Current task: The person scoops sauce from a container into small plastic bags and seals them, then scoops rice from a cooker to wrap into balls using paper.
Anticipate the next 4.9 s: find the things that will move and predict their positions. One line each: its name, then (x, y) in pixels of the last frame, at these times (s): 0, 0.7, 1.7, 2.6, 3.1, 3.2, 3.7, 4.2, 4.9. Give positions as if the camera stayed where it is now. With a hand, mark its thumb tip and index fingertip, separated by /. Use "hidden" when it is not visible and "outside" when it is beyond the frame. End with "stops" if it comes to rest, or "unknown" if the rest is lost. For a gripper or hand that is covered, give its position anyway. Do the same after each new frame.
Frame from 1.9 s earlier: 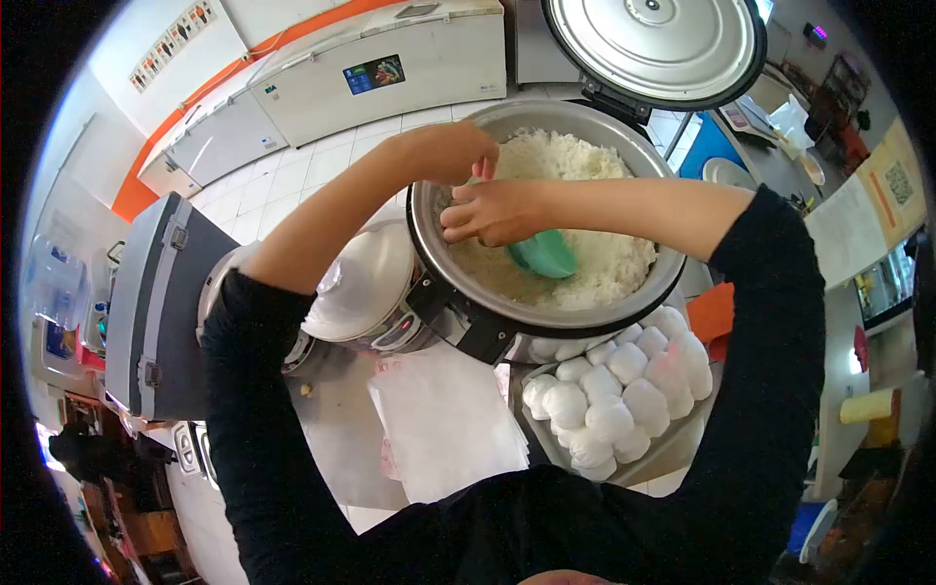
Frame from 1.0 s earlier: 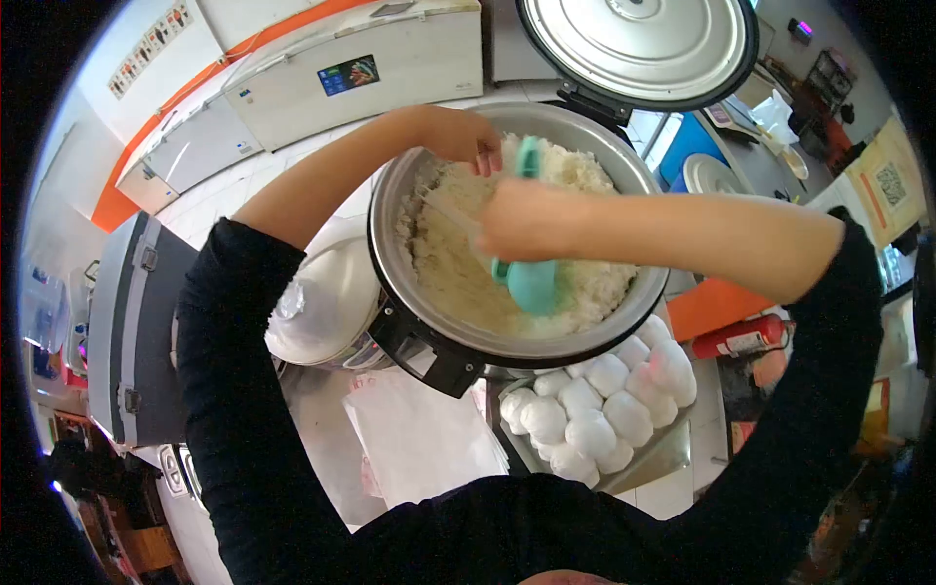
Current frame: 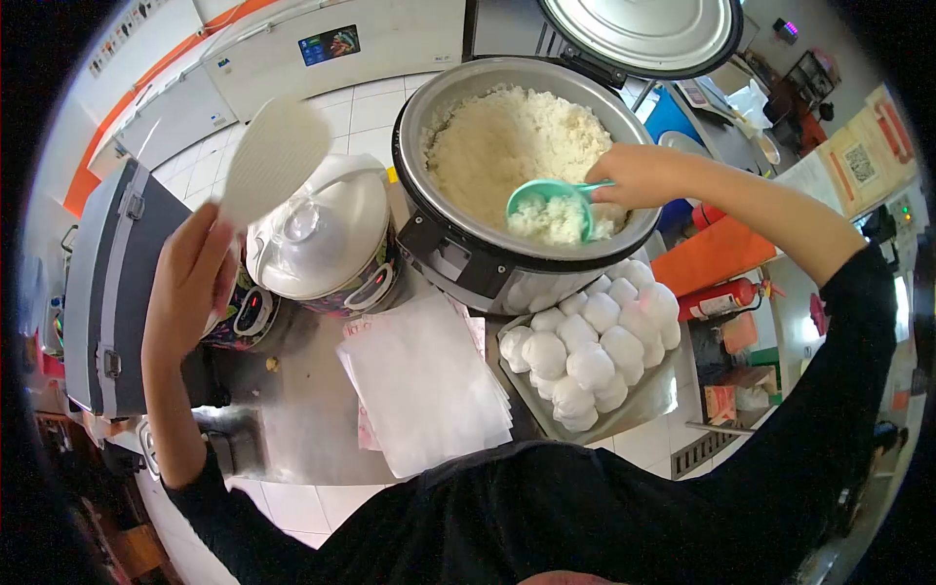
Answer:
teal plastic scoop: (550, 209) (532, 217) (566, 126) hidden hidden hidden (620, 110) (498, 191) (498, 191)
white rice paddle: (268, 168) (227, 306) (563, 134) hidden hidden hidden (558, 204) (550, 224) (550, 224)
molded ball of rice: (548, 221) (530, 230) (517, 85) hidden hidden hidden (416, 417) stops
left hand: (222, 213)/(237, 228) (202, 343)/(225, 340) (534, 142)/(516, 180) unknown
right hand: (595, 192)/(605, 190) (574, 208)/(580, 200) (598, 152)/(589, 156) unknown

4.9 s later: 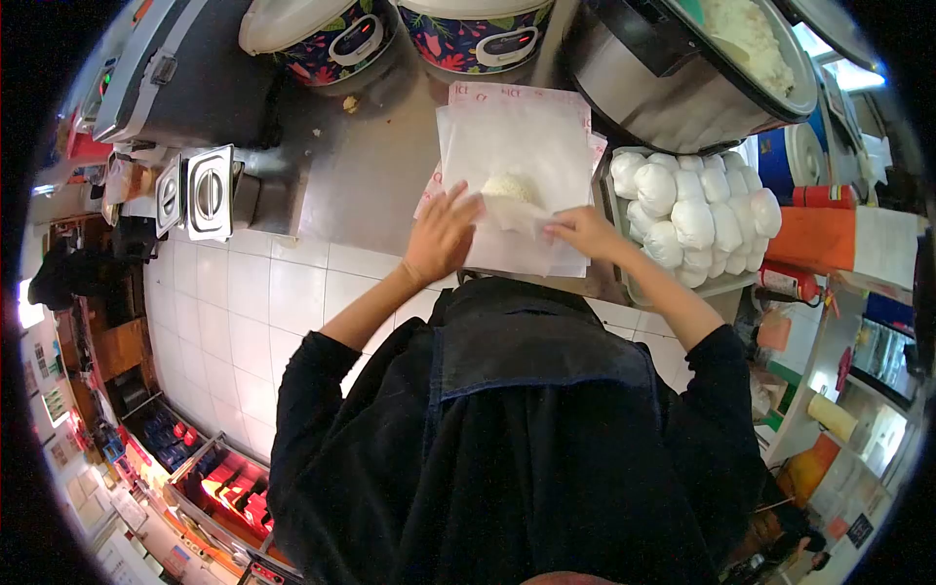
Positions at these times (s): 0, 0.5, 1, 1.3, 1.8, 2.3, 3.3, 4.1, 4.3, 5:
white wrapping paper sheet: (515, 183) (510, 177) (512, 178) (510, 179) (505, 185) (516, 191) (509, 201) (498, 191) (492, 196) (494, 178)
left hand: (469, 225)/(482, 197) (527, 220)/(525, 196) (504, 236)/(527, 198) (505, 234)/(523, 200) (488, 198)/(498, 181) (487, 207)/(500, 194) (482, 189)/(493, 157) (488, 202)/(477, 194) (487, 193)/(477, 194) (496, 196)/(474, 173)
right hand: (547, 228)/(552, 230) (533, 149)/(536, 132) (528, 141)/(531, 127) (525, 137)/(521, 130) (509, 216)/(509, 207) (563, 200)/(554, 189) (538, 198)/(546, 180) (528, 199)/(532, 194) (516, 201)/(523, 203) (505, 199)/(506, 186)

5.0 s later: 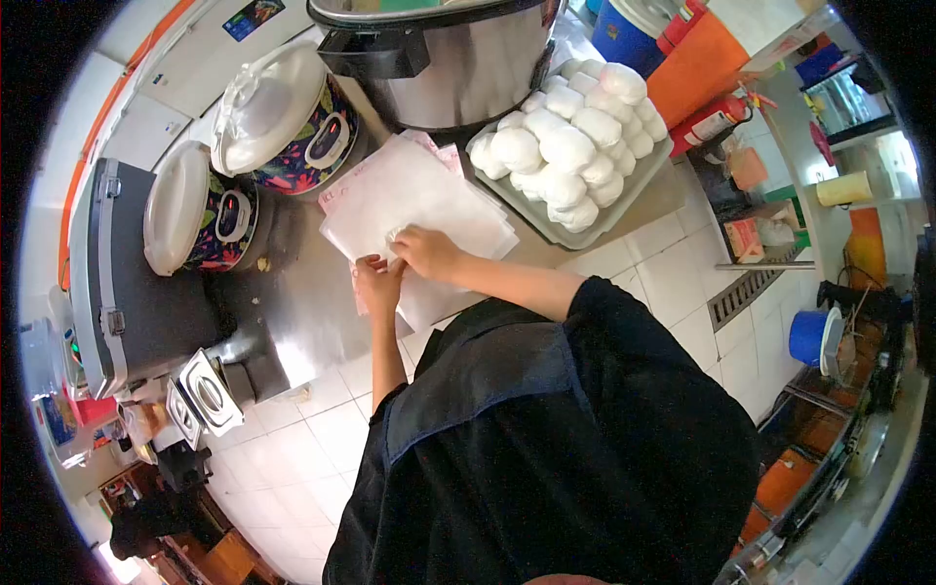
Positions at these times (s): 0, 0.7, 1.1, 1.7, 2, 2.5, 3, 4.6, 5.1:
teal plastic scoop: (407, 4) (407, 4) (407, 4) (422, 4) outside (388, 25) outside hidden hidden
white rice paddle: outside outside outside (451, 6) outside (194, 5) outside hidden hidden
molded ball of rice: (392, 244) (648, 105) (625, 70) hidden hidden hidden hidden hidden hidden
white wrapping paper sheet: (392, 244) (648, 105) (625, 70) hidden hidden hidden hidden hidden hidden
left hand: (399, 257)/(374, 253) (415, 248)/(379, 230) (393, 233)/(362, 212) (413, 20)/(396, 14) (369, 4)/(363, 4) (187, 61)/(210, 54) outside/(320, 11) unknown
right hand: (406, 255)/(399, 244) (639, 86)/(650, 97) (639, 66)/(660, 70) outside outside outside outside unknown

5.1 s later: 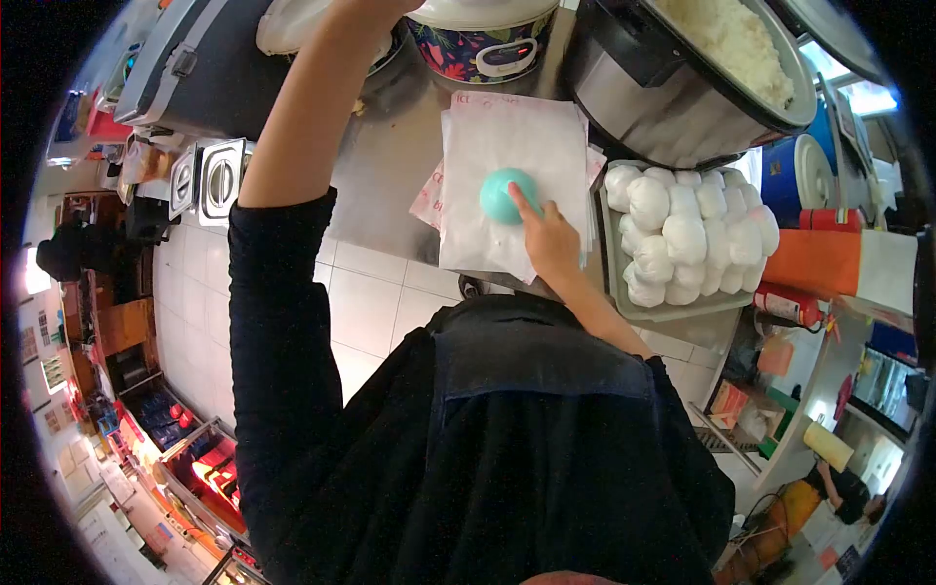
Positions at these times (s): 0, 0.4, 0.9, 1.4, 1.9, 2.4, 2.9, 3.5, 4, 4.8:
molded ball of rice: hidden (508, 197) (508, 197) (508, 197) (508, 197) (509, 195) (510, 215) (506, 213) (508, 219) (495, 211)
white wrapping paper sheet: (512, 187) (512, 187) (514, 187) (513, 182) (513, 186) (513, 193) (505, 214) (503, 210) (506, 218) (493, 209)

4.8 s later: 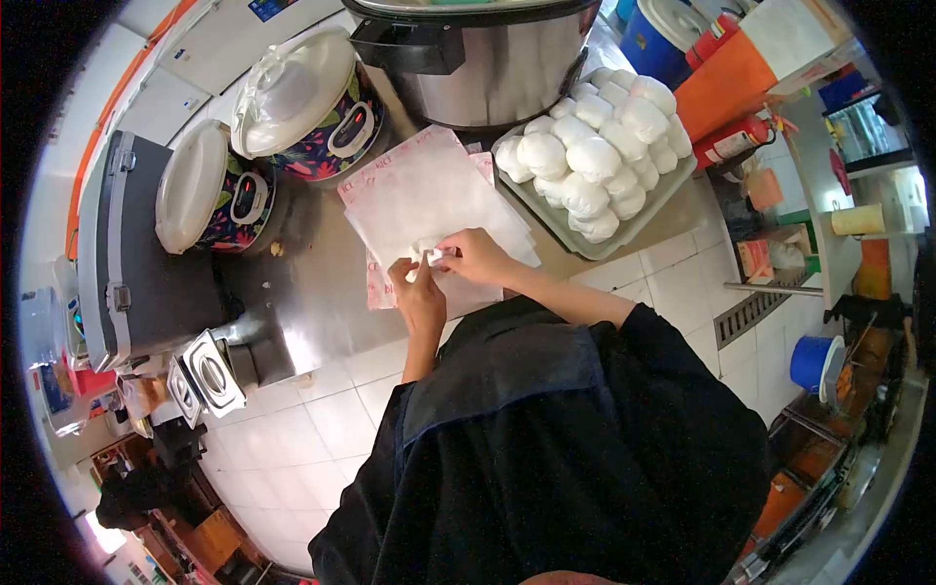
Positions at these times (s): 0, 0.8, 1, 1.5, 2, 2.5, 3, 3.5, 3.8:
teal plastic scoop: outside outside outside outside outside outside outside (474, 5) outside
white rice paddle: hidden outside outside outside (439, 4) outside outside outside outside
molded ball of rice: (426, 256) (465, 201) (621, 150) (622, 140) hidden hidden hidden hidden hidden
white wrapping paper sheet: (426, 256) (464, 201) (619, 151) stops
molded ball of rice: hidden hidden hidden hidden hidden hidden hidden (466, 15) outside
left hand: (425, 270)/(425, 256) (414, 240)/(406, 225) (430, 257)/(411, 236) (434, 237)/(401, 212) outside outside outside (249, 8)/(275, 8) outside
right hand: (443, 260)/(440, 248) (467, 198)/(477, 189) (628, 140)/(637, 138) (645, 131)/(653, 135) (490, 19)/(496, 6) outside outside outside outside

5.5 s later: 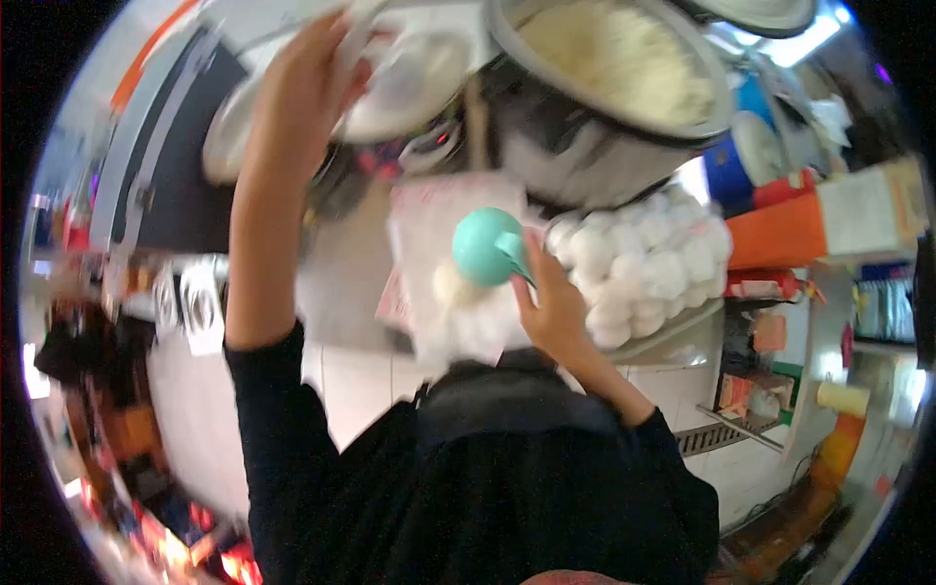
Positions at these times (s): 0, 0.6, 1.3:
teal plastic scoop: (488, 246) hidden (768, 76)
white rice paddle: (355, 32) outside hidden
large round rice cooker lid: (753, 12) outside outside
left hand: (362, 32)/(368, 11) outside unknown

